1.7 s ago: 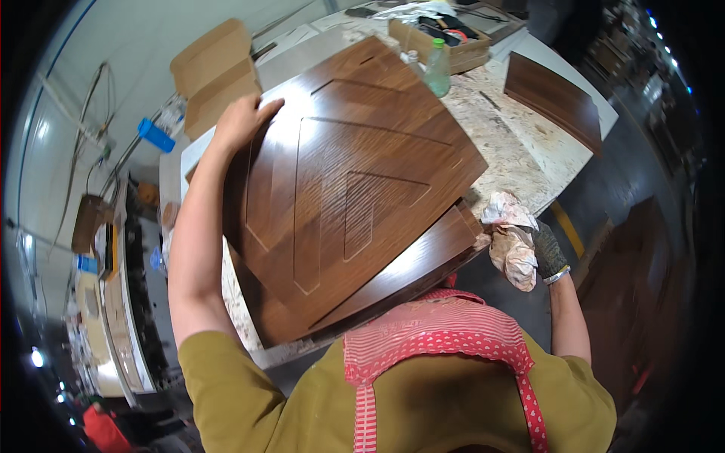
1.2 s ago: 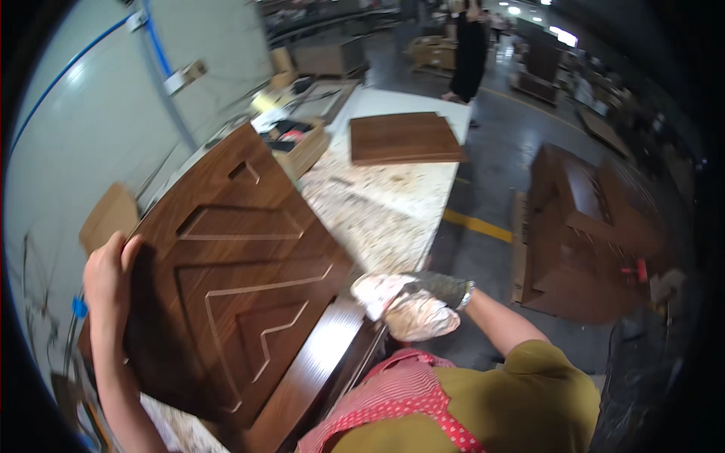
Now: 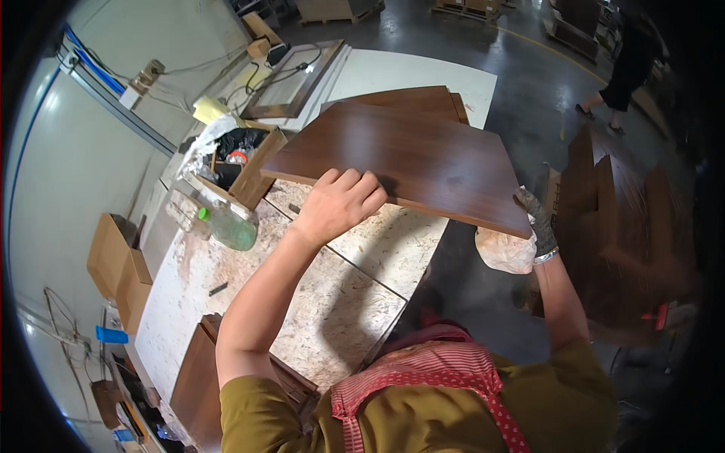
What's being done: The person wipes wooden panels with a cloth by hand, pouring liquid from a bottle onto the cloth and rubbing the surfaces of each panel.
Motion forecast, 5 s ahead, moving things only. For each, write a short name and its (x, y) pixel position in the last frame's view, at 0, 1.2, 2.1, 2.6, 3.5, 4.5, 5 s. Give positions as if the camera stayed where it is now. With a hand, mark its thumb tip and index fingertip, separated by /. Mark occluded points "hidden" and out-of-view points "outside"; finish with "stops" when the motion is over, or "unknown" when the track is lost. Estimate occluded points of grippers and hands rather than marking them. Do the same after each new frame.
brown grooved wooden panel: (402, 159) (413, 191) (410, 194) (410, 181) (395, 138) (360, 173) (360, 173)
brown grooved wooden panel: (202, 385) (202, 385) (202, 385) (202, 385) (202, 385) (202, 385) (219, 409)
stained white cloth: (505, 247) (501, 266) (505, 270) (520, 249) (504, 227) (215, 409) (214, 431)
left hand: (364, 204)/(370, 196) (379, 247)/(387, 248) (389, 243)/(391, 244) (404, 220)/(404, 223) (410, 174)/(420, 185) (197, 433)/(184, 430) (203, 428)/(195, 420)
right hand: (519, 194)/(513, 192) (496, 226)/(490, 225) (499, 234)/(499, 229) (513, 211)/(516, 194) (510, 201)/(504, 196) (241, 405)/(220, 402) (201, 405)/(193, 405)

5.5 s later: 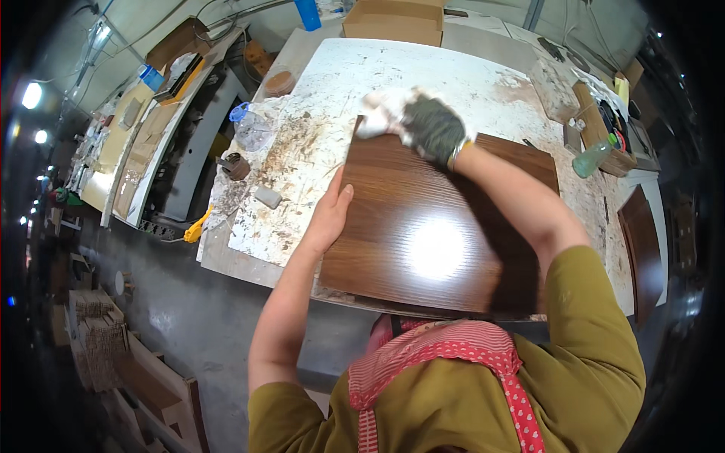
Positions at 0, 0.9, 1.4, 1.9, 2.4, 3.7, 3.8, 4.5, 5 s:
brown grooved wooden panel: (436, 226) (433, 229) (439, 213) (437, 226) (423, 230) (440, 196) (437, 189) (427, 216) (445, 216)
stained white cloth: (391, 116) (351, 199) (376, 193) (367, 145) (465, 140) (333, 253) (333, 254) (437, 94) (490, 221)
left hand: (346, 190)/(337, 171) (338, 182)/(350, 186) (340, 178)/(347, 175) (337, 192)/(340, 191) (334, 278)/(327, 262) (366, 278)/(344, 254) (366, 276)/(343, 254) (340, 288)/(320, 266) (460, 137)/(449, 112)
right hand: (394, 150)/(392, 131) (376, 217)/(355, 203) (391, 221)/(392, 207) (377, 160)/(377, 143) (482, 160)/(483, 143) (367, 270)/(341, 262) (367, 268)/(342, 260) (446, 94)/(445, 85) (516, 257)/(518, 224)

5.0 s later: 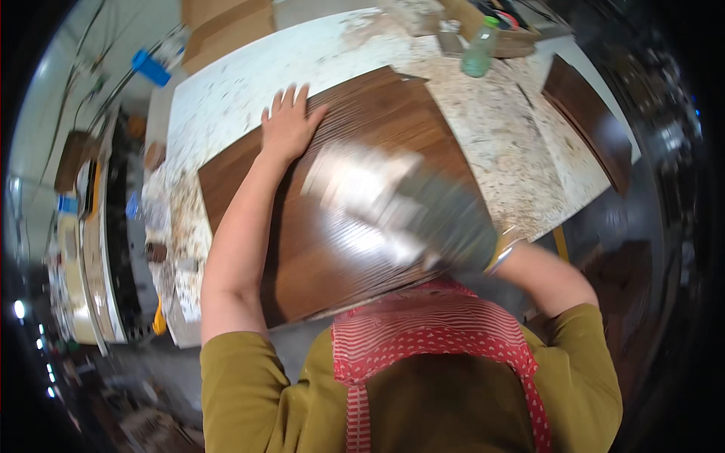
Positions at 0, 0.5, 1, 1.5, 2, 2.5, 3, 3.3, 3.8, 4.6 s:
brown grooved wooden panel: (340, 198) (354, 194) (346, 191) (417, 137) (409, 220) (403, 197) (396, 196) (380, 193) (383, 195) (364, 192)
stained white cloth: (368, 193) (496, 155) (532, 182) (538, 218) (565, 261) (578, 195) (551, 170) (482, 167) (534, 188) hidden
left hand: (312, 114)/(293, 95) (323, 106)/(302, 104) (322, 100)/(298, 106) (417, 133)/(427, 120) (462, 302)/(472, 294) (443, 263)/(449, 233) (386, 133)/(381, 104) (383, 134)/(377, 105) (344, 154)/(342, 124) (360, 139)/(356, 114)
right hand: (419, 215)/(405, 179) (488, 188)/(491, 161) (542, 162)/(543, 159) (552, 165)/(530, 153) (545, 203)/(527, 196) (587, 173)/(581, 166) (546, 173)/(544, 161) (493, 197)/(486, 172) (531, 183)/(534, 169) (408, 79)/(402, 79)

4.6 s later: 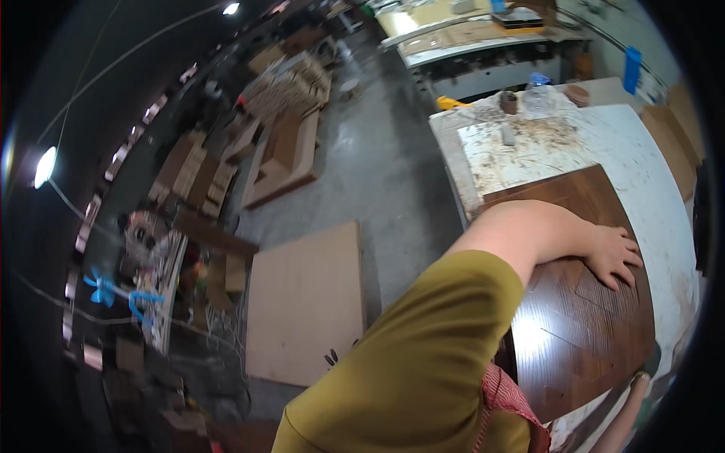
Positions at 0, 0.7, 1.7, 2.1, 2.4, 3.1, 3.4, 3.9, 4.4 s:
brown grooved wooden panel: (572, 300) (586, 309) (567, 300) (571, 301) (572, 299) (573, 300) (572, 303) (567, 309) (563, 310)
small dark metal scraper blade: (653, 344) (653, 344) (653, 344) (653, 344) (662, 356) (658, 346) (633, 338) (631, 358) (576, 374)
left hand: (613, 293)/(631, 288) (621, 299)/(638, 292) (621, 232)/(625, 223) (622, 235)/(625, 226) (621, 235)/(624, 225) (622, 235)/(625, 226) (620, 233)/(624, 224) (620, 229)/(623, 221) (622, 226)/(623, 219)
right hand: (642, 350)/(642, 344) (651, 370)/(651, 369) (642, 336)/(640, 342) (653, 359)/(651, 368) (653, 363)/(653, 370) (652, 359)/(650, 370) (623, 364)/(629, 359) (609, 379)/(618, 369) (570, 392)/(574, 390)

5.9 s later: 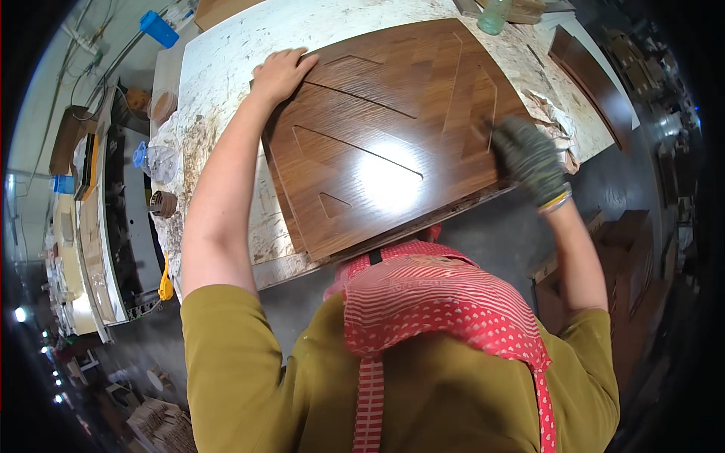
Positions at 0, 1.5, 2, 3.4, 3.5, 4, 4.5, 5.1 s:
brown grooved wooden panel: (385, 136) (389, 133) (389, 130) (384, 134) (386, 130) (384, 132) (399, 128) (392, 132)
small dark metal scraper blade: (487, 127) hidden (290, 198) (434, 70) (446, 62) (374, 40) (468, 28) (450, 41)
left hand: (318, 57)/(305, 50) (248, 80)/(266, 76) (273, 71)/(265, 65) (292, 78)/(280, 64) (291, 80)/(280, 66) (287, 87)/(277, 71) (283, 92)/(273, 74) (277, 92)/(269, 75)
right hand: (497, 142)/(498, 134) (292, 94)/(288, 91) (322, 199)/(311, 195) (464, 123)/(462, 115) (451, 83)/(446, 76) (394, 40)/(391, 42) (463, 34)/(465, 31) (514, 86)/(516, 64)

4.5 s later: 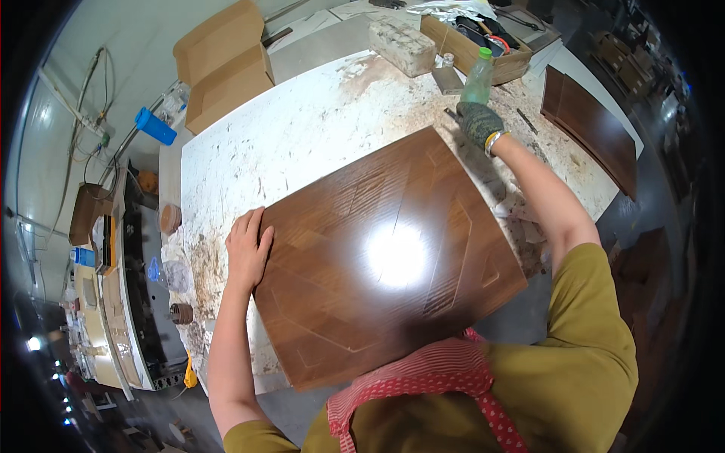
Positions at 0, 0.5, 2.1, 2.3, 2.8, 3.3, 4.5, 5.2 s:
brown grooved wooden panel: (383, 255) (377, 257) (375, 260) (372, 266) (374, 260) (380, 255) (379, 252) (373, 255)
stained white cloth: (523, 221) (523, 221) (396, 147) (294, 215) (276, 260) (280, 263) (531, 245) (442, 231)
small dark metal scraper blade: (452, 114) (434, 134) hidden hidden hidden hidden hidden hidden
left hand: (269, 232)/(258, 211) (263, 234)/(253, 213) (247, 216)/(250, 209) (251, 209)/(256, 206) (247, 211)/(258, 207) (256, 207)/(260, 203) (275, 194)/(263, 178) (380, 185)/(361, 158)
right hand: (447, 123)/(450, 116) (506, 174)/(506, 146) (404, 125)/(391, 97) (287, 223)/(287, 184) (282, 266)/(275, 244) (299, 268)/(278, 253) (506, 257)/(503, 246) (455, 257)/(439, 248)

